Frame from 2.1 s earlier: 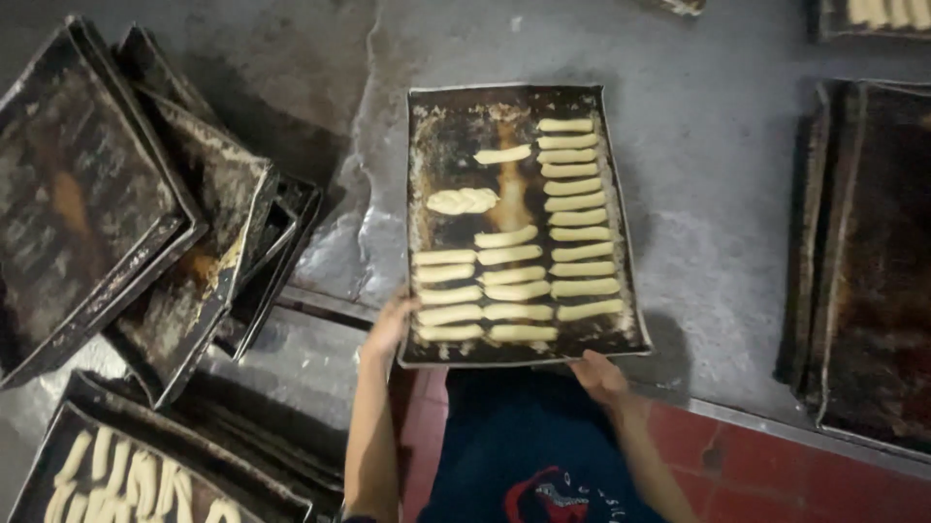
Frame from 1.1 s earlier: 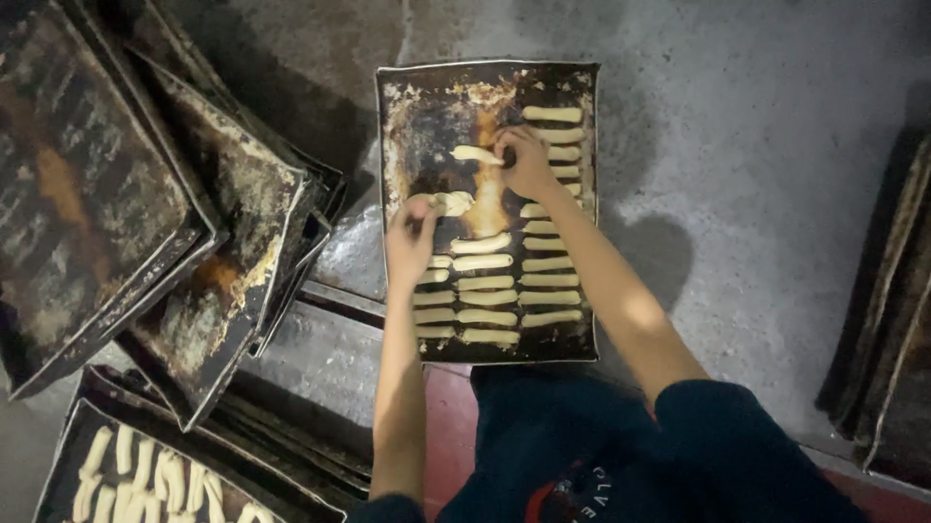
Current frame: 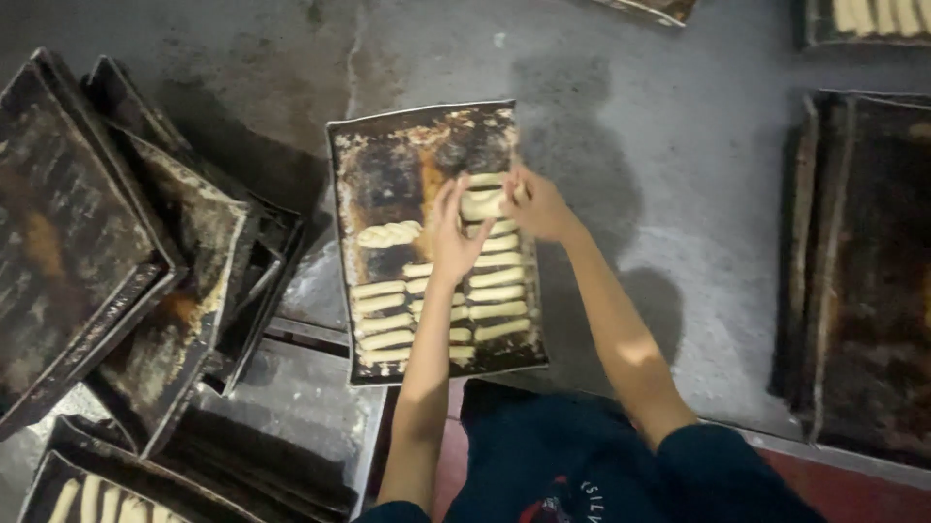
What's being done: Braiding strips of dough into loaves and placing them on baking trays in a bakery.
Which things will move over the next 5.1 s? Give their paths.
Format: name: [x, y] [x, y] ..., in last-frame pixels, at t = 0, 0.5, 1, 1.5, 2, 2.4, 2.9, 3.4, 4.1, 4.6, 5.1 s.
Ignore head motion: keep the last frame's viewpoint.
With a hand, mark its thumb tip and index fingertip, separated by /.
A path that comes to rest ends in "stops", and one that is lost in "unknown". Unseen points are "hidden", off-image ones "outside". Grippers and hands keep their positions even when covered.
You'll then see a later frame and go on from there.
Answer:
braided dough strips: [484, 203] [631, 279] [628, 280] [631, 276] [645, 265] [654, 270] [647, 278] [648, 276] [648, 280] [663, 280] [657, 290]
left hand: [494, 222]/[471, 185] [619, 302]/[612, 280] [565, 281]/[551, 277] [603, 287]/[595, 283] [632, 297]/[626, 278] [646, 272]/[635, 258] [617, 314]/[607, 317] [615, 309]/[595, 290] [588, 301]/[580, 298] [616, 308]/[613, 299] [633, 317]/[624, 301]
right hand: [507, 202]/[512, 194] [656, 268]/[652, 258] [646, 274]/[646, 259] [642, 271]/[640, 255] [668, 302]/[676, 273] [683, 317]/[709, 288] [651, 267]/[653, 259] [646, 264]/[671, 234] [713, 306]/[723, 297] [682, 313]/[687, 296] [659, 320]/[665, 312]

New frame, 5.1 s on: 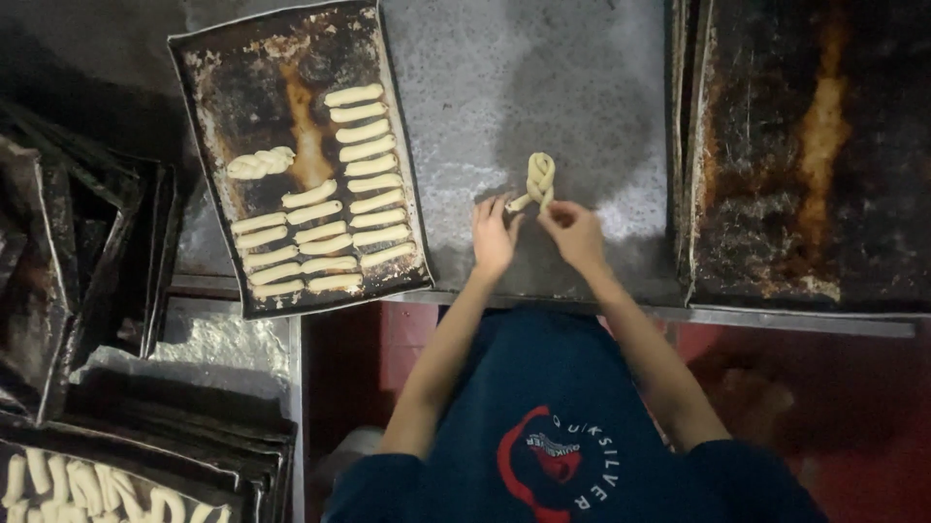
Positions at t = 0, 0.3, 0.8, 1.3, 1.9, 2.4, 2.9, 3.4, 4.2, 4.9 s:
braided dough strips: [538, 182] [540, 185] [539, 184] [423, 155] [242, 93] stops
braided dough strips: hidden hidden hidden hidden hidden [354, 94] [301, 171] [422, 129] [487, 155] [506, 153]
left hand: [522, 214]/[512, 199] [539, 228]/[539, 217] [536, 198]/[550, 178] [415, 128]/[421, 110] [235, 104]/[228, 67] [356, 119]/[336, 112] [269, 137]/[263, 121] [412, 151]/[412, 137] [463, 166]/[462, 156] [509, 179]/[514, 140]
right hand: [544, 212]/[552, 204] [557, 221]/[554, 214] [536, 218]/[544, 204] [441, 181]/[441, 164] [288, 115]/[284, 114] [370, 91]/[379, 81] [370, 105]/[371, 97] [431, 116]/[448, 99] [519, 140]/[522, 127] [538, 174]/[541, 136]

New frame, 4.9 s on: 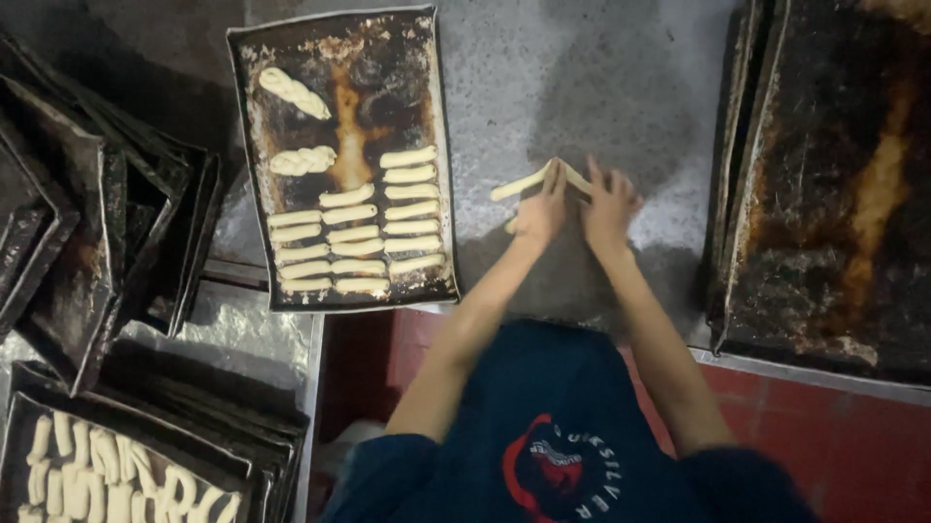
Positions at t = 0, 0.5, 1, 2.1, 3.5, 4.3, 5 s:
braided dough strips: [551, 173] [559, 174] [548, 181] [563, 178] [570, 200] [391, 82] [387, 85]
left hand: [551, 199]/[561, 162] [540, 188]/[548, 176] [540, 225]/[532, 235] [542, 226]/[536, 204] [572, 202]/[588, 178] [393, 105]/[361, 81] [377, 201]/[366, 195]
right hand: [581, 197]/[589, 160] [560, 220]/[566, 198] [541, 159]/[549, 134] [603, 190]/[610, 187] [573, 215]/[580, 208] [434, 56]/[418, 63] [391, 135]/[392, 119]

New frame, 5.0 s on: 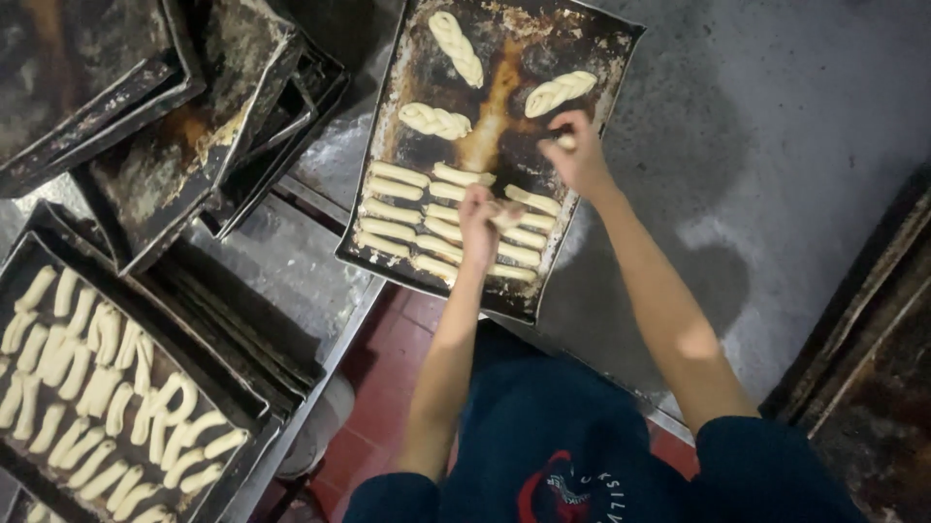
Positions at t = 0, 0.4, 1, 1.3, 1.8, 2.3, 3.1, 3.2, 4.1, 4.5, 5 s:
braided dough strips: [564, 142] [551, 197] [662, 265] [659, 269] [671, 265] [669, 271] [664, 279] [668, 270] [674, 281] [671, 289] [667, 293]
left hand: [498, 206]/[490, 195] [530, 225]/[520, 194] [631, 270]/[635, 248] [615, 263]/[614, 246] [656, 289]/[677, 254] [631, 283]/[636, 270] [626, 326]/[620, 309] [625, 316]/[612, 291] [623, 279]/[623, 266] [653, 319]/[653, 307] [642, 338]/[657, 320]
right hand: [540, 148]/[548, 133] [533, 201]/[548, 186] [673, 256]/[680, 243] [660, 268]/[671, 244] [709, 306]/[714, 299] [673, 298]/[680, 291] [652, 245]/[690, 221] [663, 257]/[708, 229] [674, 324]/[686, 304] [667, 319]/[676, 311] [664, 337]/[672, 327]

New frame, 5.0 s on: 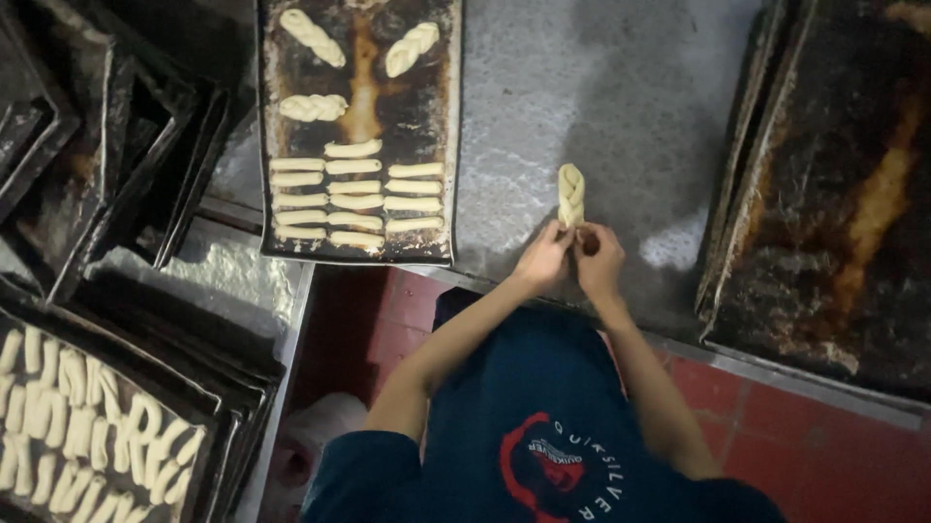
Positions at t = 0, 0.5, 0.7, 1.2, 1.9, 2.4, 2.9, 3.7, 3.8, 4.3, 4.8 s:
braided dough strips: [570, 196] [568, 204] [498, 158] [406, 111] stops
braided dough strips: hidden hidden hidden [356, 144] [333, 159] [531, 167] [532, 167] [551, 161] [551, 161] [546, 169] [547, 179]
left hand: [566, 248]/[574, 227] [559, 188]/[574, 175] [480, 157]/[484, 134] [346, 128]/[326, 115] [303, 168]/[279, 142] [515, 183]/[507, 160] [491, 172]/[484, 169] [528, 180]/[530, 167] [519, 192]/[517, 178] [517, 199]/[506, 197] [534, 235]/[515, 208]
right hand: [578, 237]/[581, 225] [567, 222]/[571, 208] [514, 167]/[515, 156] [420, 132]/[420, 113] [362, 171]/[367, 158] [549, 158]/[558, 144] [540, 170]/[538, 134] [543, 219]/[560, 191] [544, 212]/[545, 196] [562, 167]/[571, 159] [520, 144]/[536, 112]

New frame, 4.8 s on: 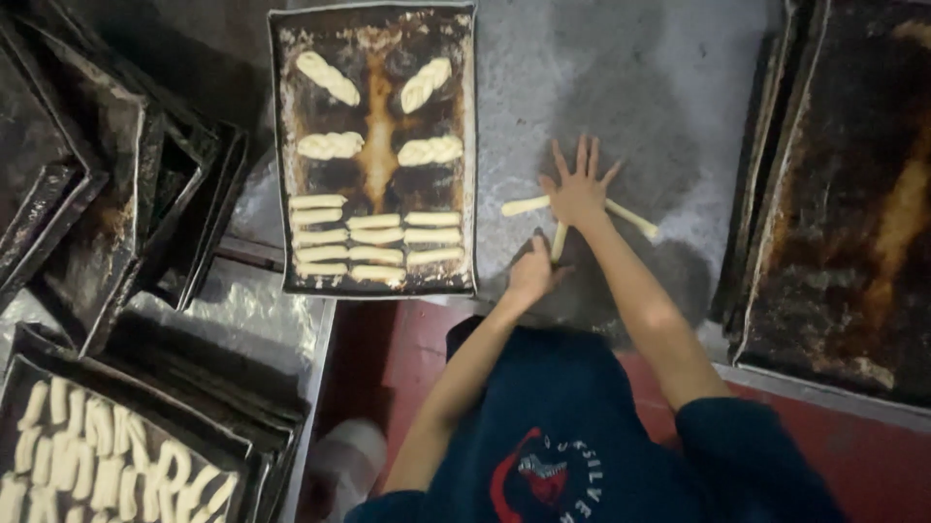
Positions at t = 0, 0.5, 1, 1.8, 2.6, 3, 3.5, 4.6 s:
braided dough strips: [572, 208] [571, 200] [577, 202] [578, 213] [584, 228] [608, 224] [869, 200] [828, 214]
left hand: [562, 264]/[541, 238] [508, 227]/[505, 215] [554, 240]/[552, 219] [570, 254]/[572, 241] [579, 222]/[603, 200] [583, 231]/[597, 204] [824, 214]/[843, 181] [373, 227]/[345, 223]
right hand: [544, 175]/[557, 143] [638, 221]/[644, 210] [612, 215]/[617, 210] [589, 254]/[590, 247] [579, 243]/[592, 231] [635, 238]/[634, 227] [894, 202]/[904, 198] [406, 220]/[411, 213]

